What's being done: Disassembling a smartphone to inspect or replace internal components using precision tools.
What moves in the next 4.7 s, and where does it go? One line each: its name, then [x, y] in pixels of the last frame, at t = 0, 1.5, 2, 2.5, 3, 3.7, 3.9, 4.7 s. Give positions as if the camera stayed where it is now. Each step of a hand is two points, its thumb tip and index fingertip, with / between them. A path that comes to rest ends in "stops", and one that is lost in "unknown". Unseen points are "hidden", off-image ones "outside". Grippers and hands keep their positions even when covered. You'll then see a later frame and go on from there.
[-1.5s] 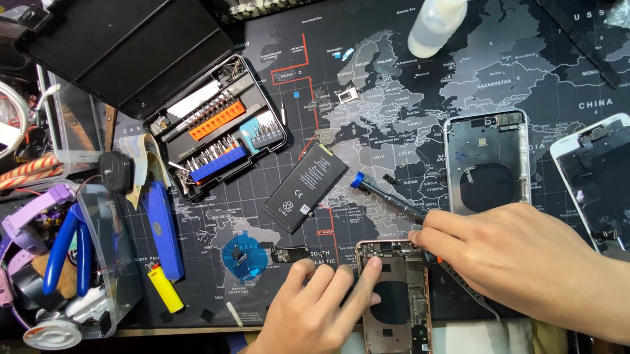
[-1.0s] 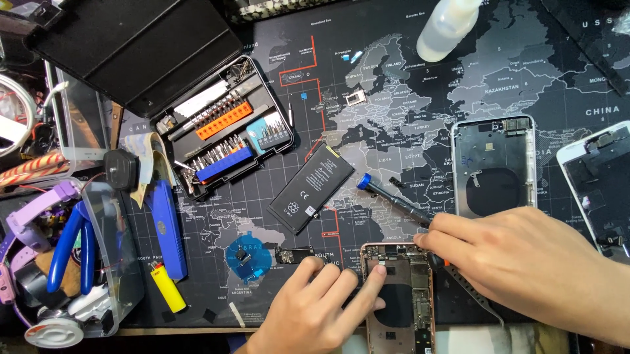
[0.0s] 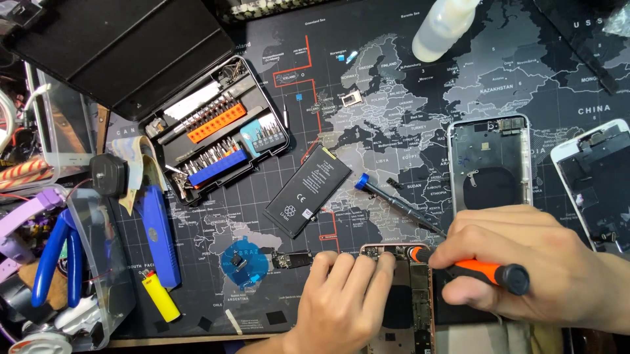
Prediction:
orange and black screwdriver: [468, 267] [456, 265] [454, 265] [450, 264] [449, 263] [449, 265] stops
right hand: [450, 290]/[437, 266] [438, 302]/[430, 262] [437, 301]/[430, 261] [432, 298]/[427, 259] [429, 292]/[429, 260] [429, 293]/[430, 263] [427, 295]/[431, 261] [424, 296]/[430, 263]

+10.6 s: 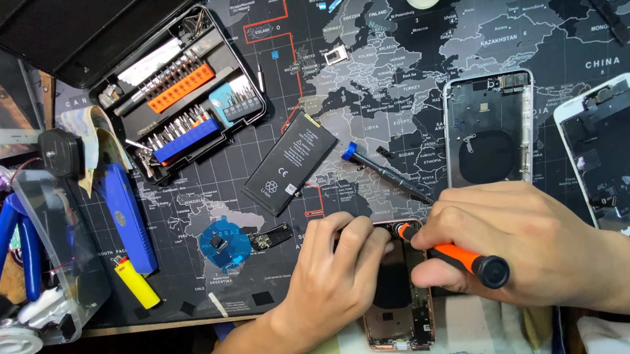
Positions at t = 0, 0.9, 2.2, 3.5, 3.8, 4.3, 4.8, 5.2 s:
orange and black screwdriver: [452, 253] [505, 344] [523, 309] [456, 273] [455, 273] [454, 270] [479, 289] [512, 293]
silver screwdriver bit: hidden [460, 285] [469, 296] hidden hidden hidden hidden [457, 263]
left hand: [385, 237]/[378, 234] [388, 237]/[378, 232] [402, 239]/[386, 230] [379, 232]/[378, 235] [374, 228]/[377, 237] [376, 225]/[374, 236] [377, 229]/[376, 233] [387, 238]/[376, 238]
right hand: [420, 277]/[426, 243] outside [537, 319]/[540, 326] [422, 255]/[417, 218] [422, 256]/[417, 218] [426, 267]/[416, 219] [435, 272]/[428, 239] [521, 308]/[511, 301]

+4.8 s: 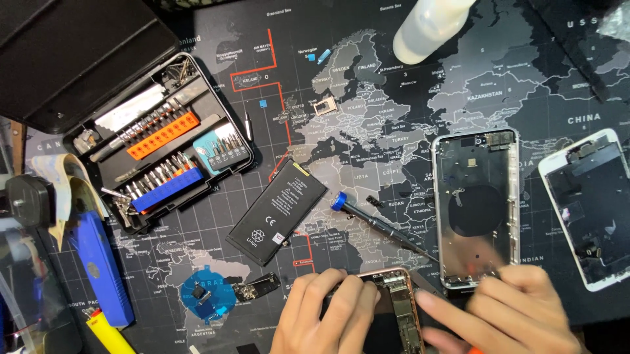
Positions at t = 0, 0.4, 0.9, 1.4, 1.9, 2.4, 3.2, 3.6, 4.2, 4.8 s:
orange and black screwdriver: [474, 350] [507, 352] outside outside outside outside [566, 142] [551, 110] [558, 203] [562, 315]
rose-gold phone housing: [385, 325] [388, 326] [389, 320] [389, 327] [392, 338] stops
silver screwdriver bit: hidden [449, 307] [418, 284] [406, 324] [423, 328] [369, 295] [302, 254] stops
left hand: [371, 286]/[370, 289] [381, 298]/[370, 296] [380, 302]/[365, 301] outside outside outside [124, 287]/[106, 281] [248, 98]/[255, 102] [368, 275]/[382, 265] outside
right hand: [430, 327]/[422, 292] outside outside/[455, 342] outside outside outside/[471, 325] [522, 159]/[498, 140] [507, 141]/outside [533, 234]/outside [529, 345]/outside

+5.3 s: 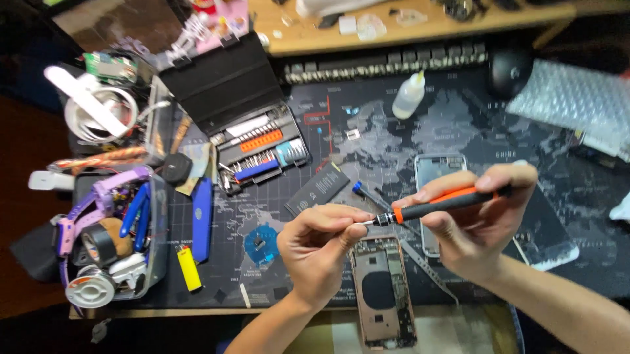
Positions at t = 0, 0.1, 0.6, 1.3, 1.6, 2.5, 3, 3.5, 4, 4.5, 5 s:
orange and black screwdriver: [445, 203] [448, 205] [451, 224] [433, 251] [425, 243] [418, 264] [420, 261] [420, 261] [427, 262] [433, 252] [468, 256]
silver screwdriver bit: [366, 223] [367, 226] [370, 245] hidden hidden hidden hidden hidden hidden hidden [408, 245]
left hand: [361, 230]/[348, 229] [362, 232]/[349, 231] [369, 252]/[357, 248] [364, 238]/[361, 237] [361, 238]/[362, 240] [360, 242]/[361, 243] [357, 240]/[358, 244] [359, 240]/[360, 244] [356, 238]/[359, 245] [352, 236]/[361, 237] [358, 238]/[361, 240]
right hand: [431, 217]/[485, 193] [431, 220]/[482, 191] [433, 244]/[483, 205] [425, 265]/[433, 242] [413, 261]/[429, 233] [407, 279]/[404, 263] [425, 271]/[402, 252] [424, 273]/[405, 262] [429, 281]/[407, 262] [439, 264]/[422, 245] [475, 265]/[478, 242]

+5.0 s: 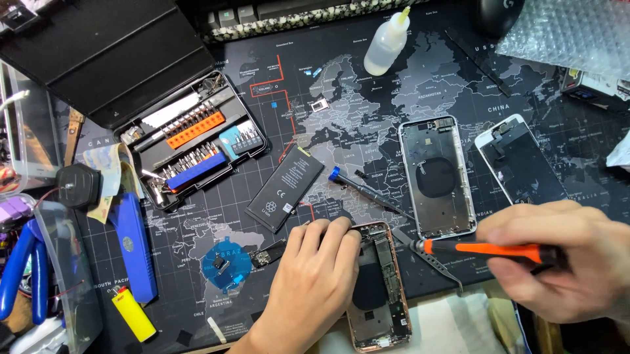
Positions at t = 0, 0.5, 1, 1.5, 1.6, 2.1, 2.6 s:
orange and black screwdriver: [487, 250] [533, 242] [545, 230] [540, 220] [536, 219] [526, 231] [551, 261]
rose-gold phone housing: [374, 287] [375, 285] [368, 273] stops
phone logic board: [391, 275] [395, 273] [396, 268] [395, 277] [394, 275] [383, 261] [391, 262]
silver screwdriver bit: [409, 244] [428, 235] [446, 229] [445, 223] [444, 223] [446, 228] [503, 203]
left hand: [347, 243]/[349, 244] [360, 247]/[359, 245] [353, 260]/[358, 254] [376, 280]/[372, 276] [377, 278]/[373, 276] [344, 243]/[347, 245] [357, 240]/[353, 237]
right hand: [496, 259]/[499, 233] [557, 245]/[524, 246] [587, 239]/[576, 230] [581, 226]/[573, 208] [579, 226]/[572, 207] [579, 259]/[533, 236] [546, 262]/[567, 279]

